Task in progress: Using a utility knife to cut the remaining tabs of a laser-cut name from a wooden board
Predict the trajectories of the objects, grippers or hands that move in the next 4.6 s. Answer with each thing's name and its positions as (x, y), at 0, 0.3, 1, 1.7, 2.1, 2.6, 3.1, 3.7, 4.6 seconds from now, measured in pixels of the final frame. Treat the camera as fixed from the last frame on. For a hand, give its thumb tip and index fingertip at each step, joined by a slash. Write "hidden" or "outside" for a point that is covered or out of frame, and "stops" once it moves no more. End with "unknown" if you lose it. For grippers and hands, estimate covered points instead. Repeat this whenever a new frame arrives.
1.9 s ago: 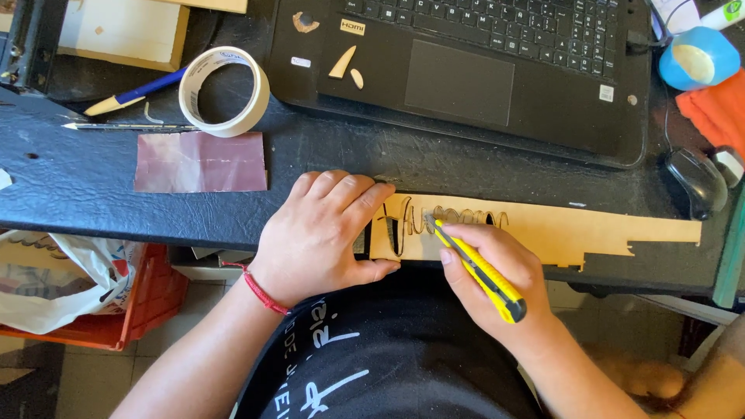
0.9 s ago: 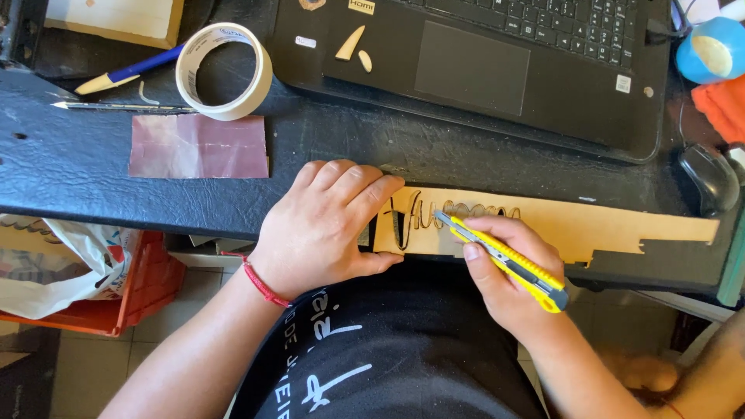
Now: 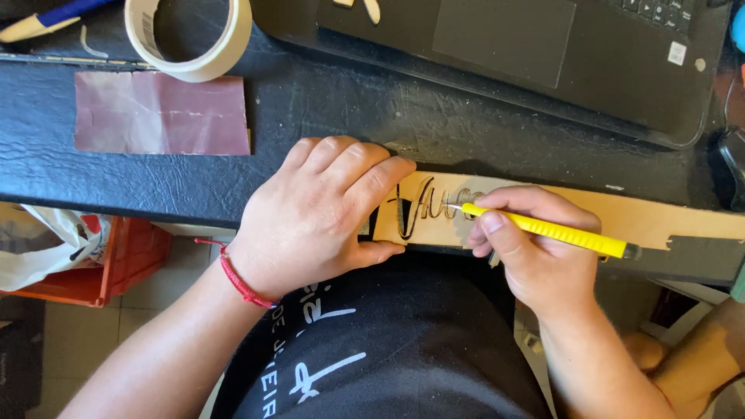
yellow utility knife: (547, 230) (549, 226) (543, 233) (512, 275) (518, 276) (521, 275) (515, 276) (513, 288) (589, 262)
left hand: (402, 253)/(405, 160) (402, 255)/(407, 159) (400, 255)/(406, 160) (403, 254)/(405, 162) (402, 256)/(404, 162) (400, 255)/(405, 163) (402, 255)/(405, 165) (411, 247)/(406, 163) (437, 209)/(426, 165)
right hand: (486, 213)/(478, 206) (486, 211)/(479, 205) (477, 211)/(474, 206) (472, 232)/(476, 223) (483, 234)/(488, 225) (484, 238)/(488, 225) (476, 237)/(482, 226) (475, 248)/(482, 232) (539, 240)/(569, 224)

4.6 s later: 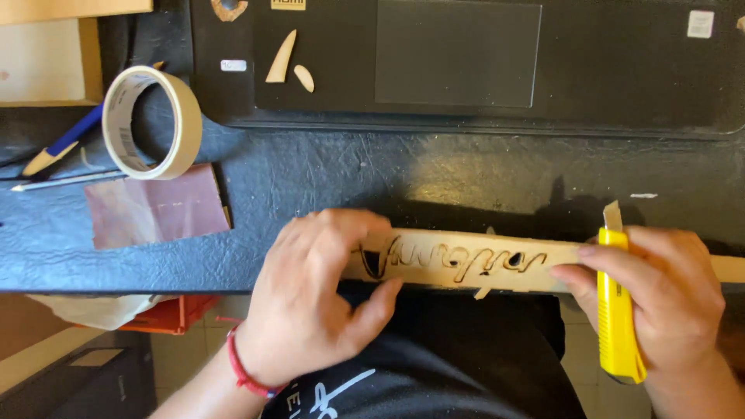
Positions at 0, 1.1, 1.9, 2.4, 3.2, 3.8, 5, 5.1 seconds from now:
yellow utility knife: (617, 297) (580, 327) (569, 307) stops
wooden board with laser-cut name: (570, 258) (549, 268) (542, 265) (545, 262) (546, 263) (543, 264) (550, 261) (549, 263)
left hand: (397, 281)/(380, 237) (390, 345)/(361, 280) (372, 343)/(369, 250) (365, 332)/(366, 247) (376, 340)/(369, 247) (374, 341)/(370, 244) (380, 310)/(384, 258) (394, 308)/(413, 286)
right hand: (556, 270)/(588, 251) (539, 291)/(556, 295) (514, 287)/(547, 266) stops

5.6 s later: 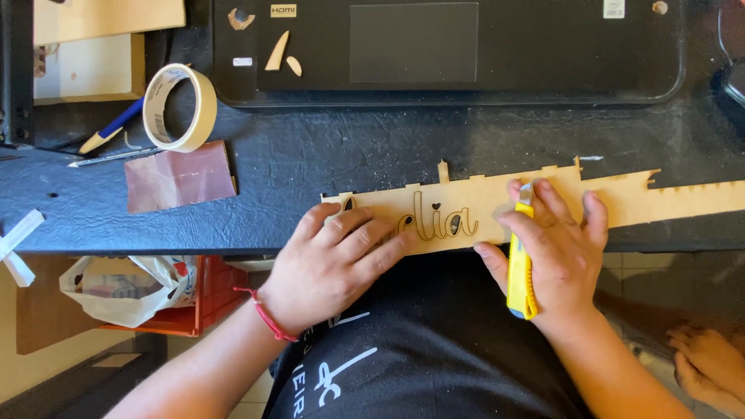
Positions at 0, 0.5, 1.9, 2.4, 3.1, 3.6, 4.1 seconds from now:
yellow utility knife: (521, 253) (522, 256) (501, 275) (501, 281) (448, 291) (442, 287) (613, 226)
wooden board with laser-cut name: (502, 209) (502, 211) (536, 203) (534, 207) (528, 212) (524, 212) (547, 213)
left hand: (386, 255)/(410, 234) (408, 272)/(418, 230) (407, 251)/(405, 208) (380, 268)/(370, 178) (373, 266)/(374, 210) (366, 256)/(380, 229) (343, 207)/(352, 198)
right hand: (478, 240)/(504, 219) (477, 240)/(500, 223) (469, 241)/(470, 239) (472, 244)/(475, 249) (421, 272)/(412, 267) (420, 271)/(406, 261) (563, 180)/(572, 184)

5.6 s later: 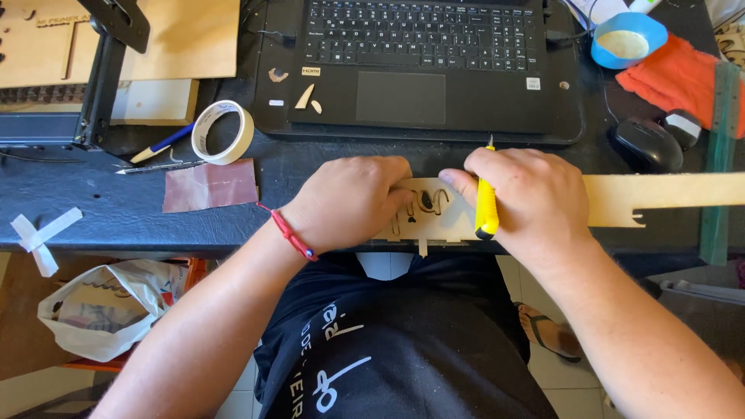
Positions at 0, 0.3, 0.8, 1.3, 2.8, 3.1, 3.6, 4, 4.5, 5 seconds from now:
yellow utility knife: (487, 192) (486, 191) (493, 184) (484, 189) (489, 191) (488, 191) (489, 189) (490, 189) (501, 186) (503, 189)
wooden board with laser-cut name: (495, 205) (495, 203) (491, 199) (482, 202) (480, 203) (478, 203) (476, 205) (477, 206) (485, 203) (486, 201)
left hand: (407, 193)/(394, 194) (415, 174)/(399, 200) (417, 176)/(416, 193) (401, 193)/(416, 197) (392, 184)/(395, 193) (387, 188)/(402, 187) (367, 196)/(404, 192) (373, 196)/(401, 199) (375, 189)/(376, 200) (389, 198)/(395, 204)

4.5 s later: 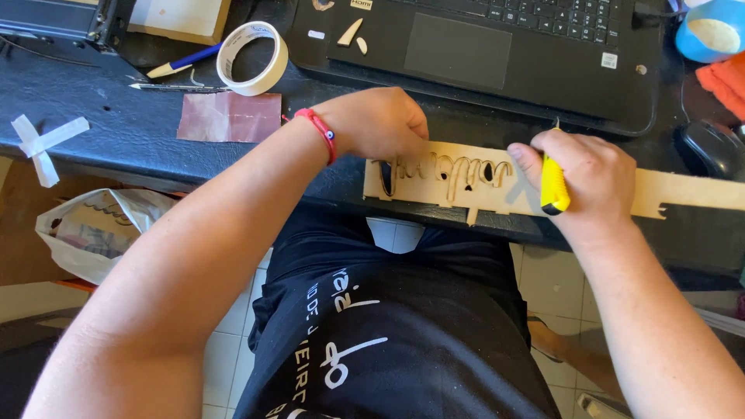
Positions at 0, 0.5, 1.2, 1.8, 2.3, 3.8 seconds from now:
left hand: (419, 148)/(415, 161) (431, 161)/(433, 170) (431, 147)/(416, 168) (425, 161)/(413, 166) (428, 159)/(411, 165) (404, 180)/(406, 174)

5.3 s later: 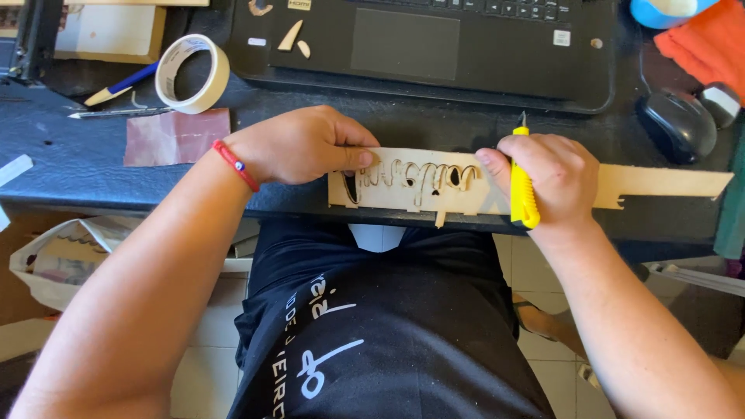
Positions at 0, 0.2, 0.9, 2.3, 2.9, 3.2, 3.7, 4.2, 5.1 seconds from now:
yellow utility knife: (523, 175) (527, 179) (502, 263) (470, 241) (497, 247) (515, 241) (475, 211) (465, 204) (453, 210)
wooden board with laser-cut name: (508, 186) (511, 188) (469, 207) (477, 191) (478, 193) (487, 196) (486, 196) (490, 198) (491, 201)
left hand: (370, 157)/(381, 162) (378, 157)/(388, 159) (335, 242)/(358, 232) (377, 213)/(391, 198) (324, 225)/(312, 172) (341, 240)/(331, 200) (359, 243)/(376, 239) (361, 242)/(377, 239) (355, 226)/(363, 245)
right hand: (484, 155)/(499, 150) (485, 159)/(501, 154) (478, 235)/(474, 239) (448, 231)/(447, 216) (461, 239)/(462, 210) (483, 216)/(483, 205) (443, 199)/(441, 178) (439, 195)/(434, 172) (432, 194)/(428, 178)

